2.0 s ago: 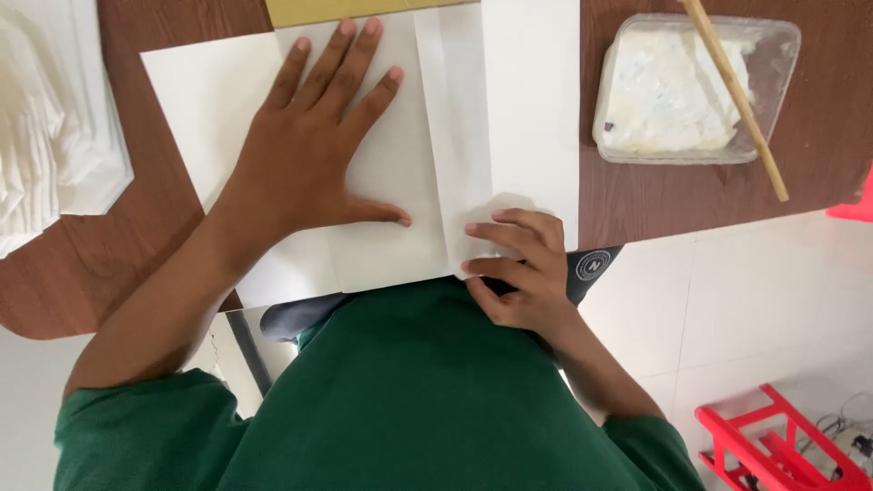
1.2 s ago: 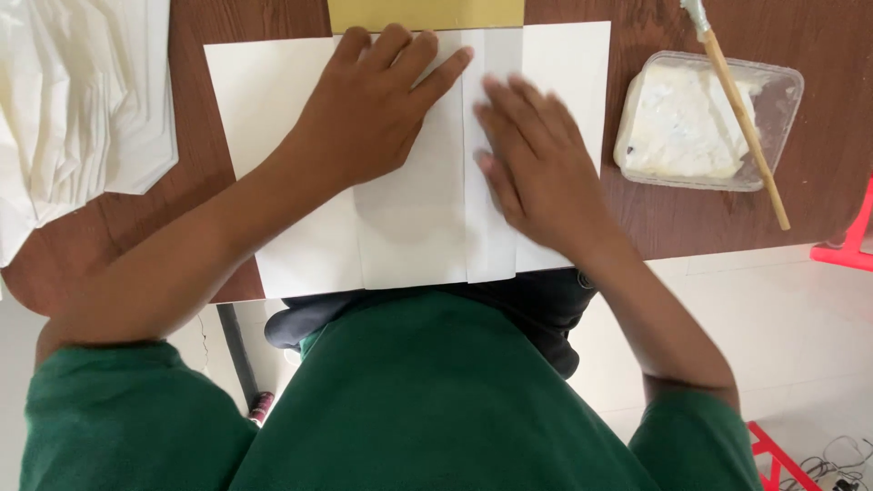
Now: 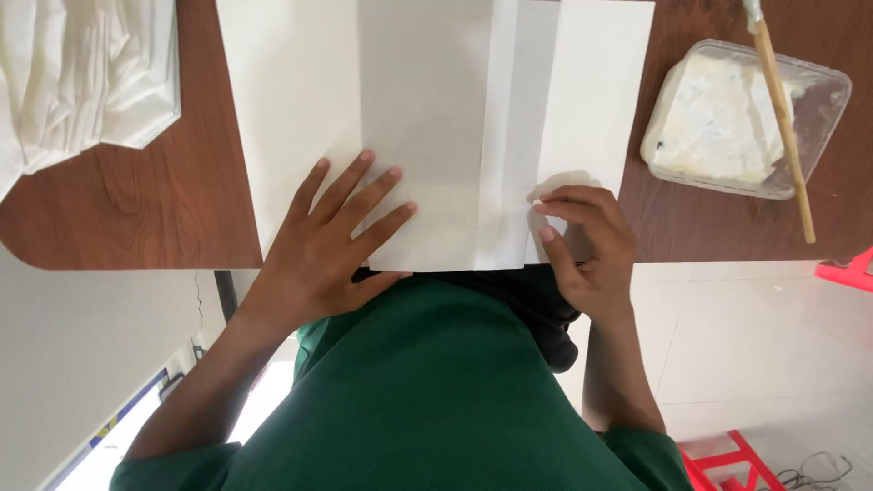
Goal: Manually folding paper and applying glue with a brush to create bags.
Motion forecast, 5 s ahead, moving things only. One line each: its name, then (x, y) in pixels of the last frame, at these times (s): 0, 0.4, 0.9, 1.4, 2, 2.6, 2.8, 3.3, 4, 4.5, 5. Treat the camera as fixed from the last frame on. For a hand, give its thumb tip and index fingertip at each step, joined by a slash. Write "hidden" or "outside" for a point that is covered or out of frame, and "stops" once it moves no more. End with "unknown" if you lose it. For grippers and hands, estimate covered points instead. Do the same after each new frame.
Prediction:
white paper bag: (450, 130) (448, 144) (448, 144) (451, 139) (451, 132) (449, 131) (449, 130) (446, 121) (447, 106) stops
left hand: (416, 271)/(416, 204) (386, 231)/(423, 212) (364, 230)/(416, 198) (382, 210)/(431, 152) (424, 179)/(411, 163) (463, 168)/(435, 144) (453, 141)/(428, 131) (443, 122)/(431, 119) (437, 87)/(429, 96) (443, 83)/(431, 94) (440, 98)/(445, 95)
right hand: (546, 223)/(542, 208) (543, 220)/(536, 206) (540, 217)/(533, 203) (520, 208)/(522, 191) (520, 196)/(522, 191) (504, 179)/(510, 174) (499, 174)/(506, 167) (469, 127)/(477, 140) (462, 109)/(470, 112) (462, 107)/(474, 119) (459, 106)/(483, 107)

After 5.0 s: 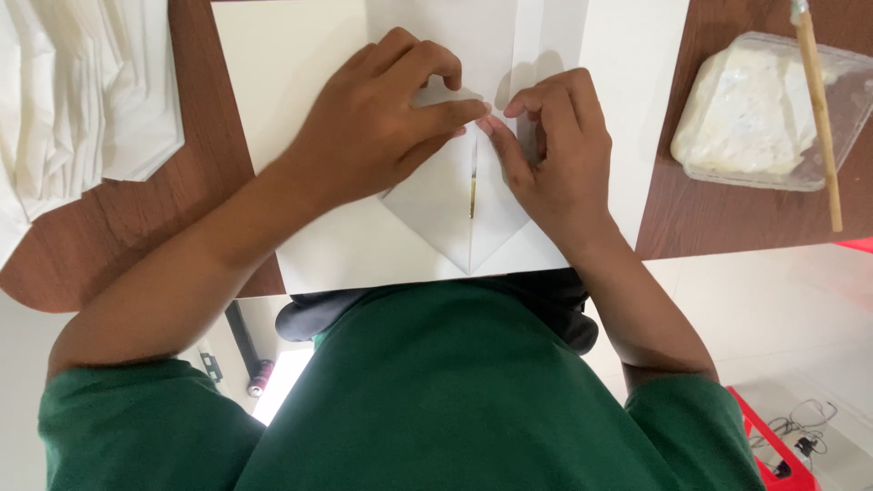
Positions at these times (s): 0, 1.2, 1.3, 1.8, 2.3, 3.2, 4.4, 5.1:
left hand: (470, 109)/(474, 105) (455, 160)/(416, 131) (450, 165)/(415, 153) (436, 167)/(413, 157) (439, 160)/(415, 150) (432, 165)/(427, 167) (419, 162)/(450, 162) (451, 117)/(472, 116)
right hand: (485, 112)/(513, 113) (495, 176)/(522, 145) (498, 167)/(522, 153) (513, 160)/(525, 158) (516, 157)/(518, 150) (479, 160)/(510, 161) (523, 161)/(473, 183) (516, 165)/(505, 131)

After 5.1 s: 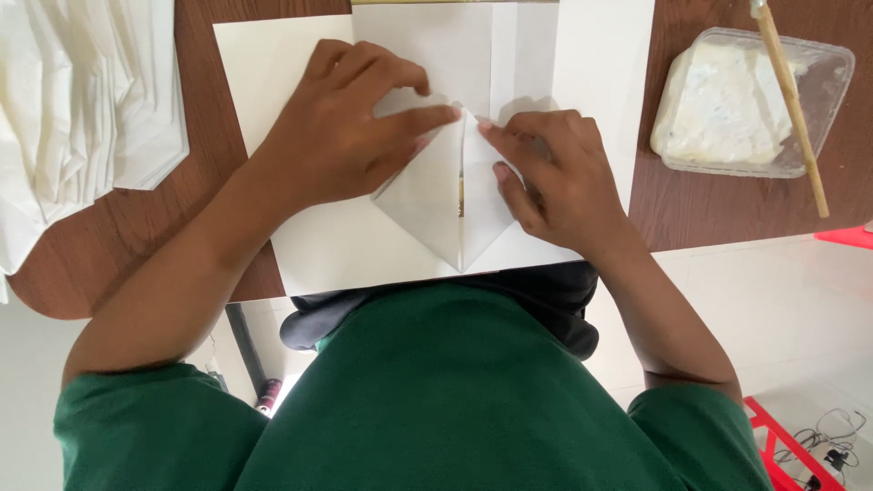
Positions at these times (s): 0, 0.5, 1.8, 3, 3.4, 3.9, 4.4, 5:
white paper bag: (457, 134) (457, 134) (460, 124) (480, 90) stops
wooden glue brush: (787, 87) (787, 87) (787, 87) outside (730, 307) (724, 311) (717, 290) (735, 311)
clear plastic tub of glue: (750, 104) (750, 104) (750, 104) (747, 131) (756, 123) (762, 114) (774, 117) (774, 114)
left hand: (434, 116)/(451, 112) (435, 151)/(462, 93) (442, 170)/(473, 102) (719, 179)/(772, 64) (718, 177)/(768, 62) (722, 181)/(753, 66) (733, 172)/(758, 74) (723, 173)/(742, 73)
right hand: (499, 160)/(486, 128) (503, 158)/(481, 126) (464, 303)/(460, 270) outside (802, 278)/(784, 258) (791, 289)/(784, 268) (788, 253)/(770, 232) (800, 262)/(763, 239)

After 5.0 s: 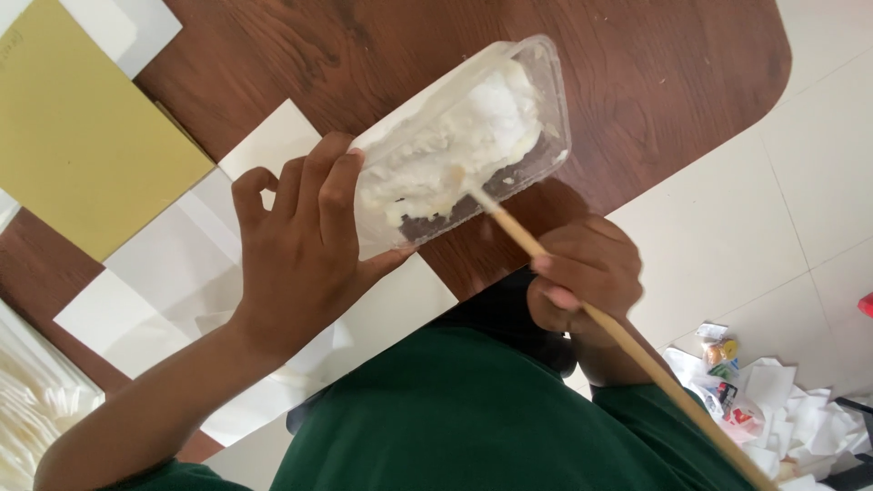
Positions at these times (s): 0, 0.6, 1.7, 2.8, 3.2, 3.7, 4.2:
white paper bag: (207, 267) (207, 267) (207, 267) (239, 302) stops
wooden glue brush: (600, 316) (590, 294) (564, 289) (282, 441) (303, 424) (287, 395) (318, 447)
clear plastic tub of glue: (457, 140) (453, 138) (433, 141) stops
right hand: (559, 291)/(539, 261) (550, 262)/(537, 231) (606, 278)/(582, 253) (290, 400)/(301, 373) (292, 379)/(327, 351) (278, 353)/(297, 334) (302, 398)/(322, 366)

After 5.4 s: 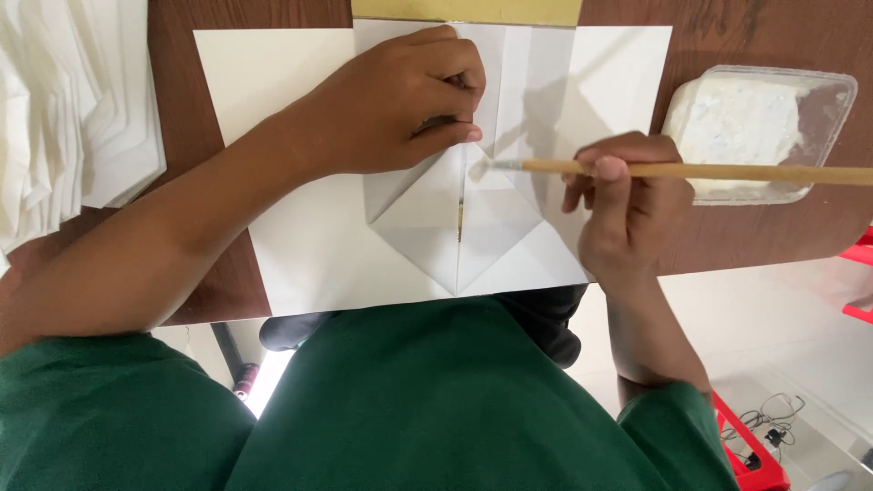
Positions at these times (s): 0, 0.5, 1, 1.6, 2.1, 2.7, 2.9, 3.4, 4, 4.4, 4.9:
wooden glue brush: (682, 170) (653, 302) (662, 215) (662, 254) (630, 293) (584, 313) (559, 319) (690, 276) (693, 234) (717, 151) (728, 135)
left hand: (481, 130)/(447, 132) (478, 129)/(446, 134) (481, 126)/(450, 130) (480, 125)/(448, 133) (479, 127)/(448, 134) (479, 122)/(445, 131) (482, 121)/(450, 131) (527, 127)/(518, 114) (698, 181)/(718, 206) (770, 85)/(775, 119) (779, 42)/(784, 86)
right hand: (616, 162)/(592, 162) (586, 258)/(570, 236) (606, 190)/(581, 176) (617, 241)/(606, 228) (548, 257)/(542, 239) (529, 263)/(537, 237) (510, 280)/(522, 253) (659, 256)/(671, 255) (775, 265)/(763, 258) (805, 214)/(819, 217) (816, 198)/(823, 200)

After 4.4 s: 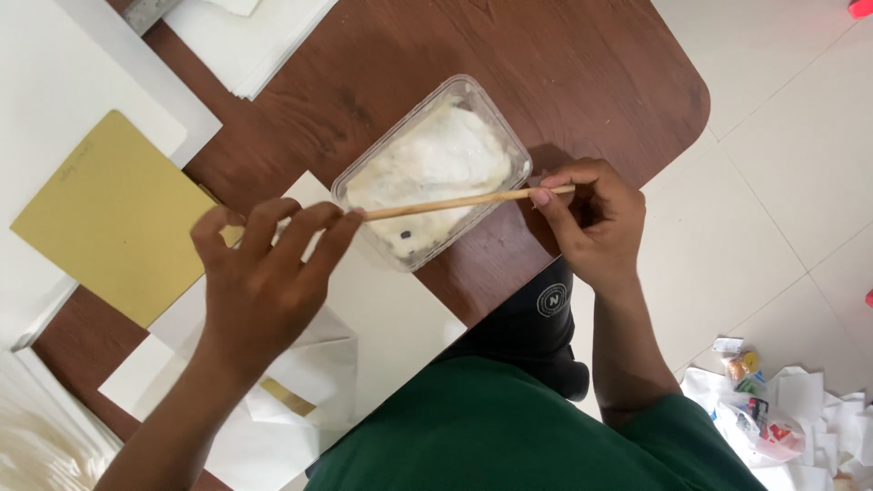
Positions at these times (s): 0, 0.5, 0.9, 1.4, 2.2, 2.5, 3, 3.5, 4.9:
white paper bag: (266, 357) (266, 357) (266, 357) (266, 357) (258, 355) (255, 357) (258, 355) (242, 368) (261, 355)
wooden glue brush: (416, 209) (417, 188) (410, 186) (412, 177) stops
left hand: (328, 202)/(348, 220) (313, 171)/(347, 186) (283, 214)/(292, 222) (200, 402)/(189, 394) (248, 395)/(234, 405) (246, 396)/(231, 407) (245, 401)/(238, 403) (240, 401)/(235, 407) (258, 391)/(245, 397)
right hand: (536, 190)/(547, 185) (535, 170)/(544, 165) (560, 162)/(569, 142) (456, 292)/(478, 282) (284, 362)/(287, 357) (279, 364)/(277, 357) (294, 349)/(289, 351) (250, 407)/(250, 413) (285, 361)/(291, 356)

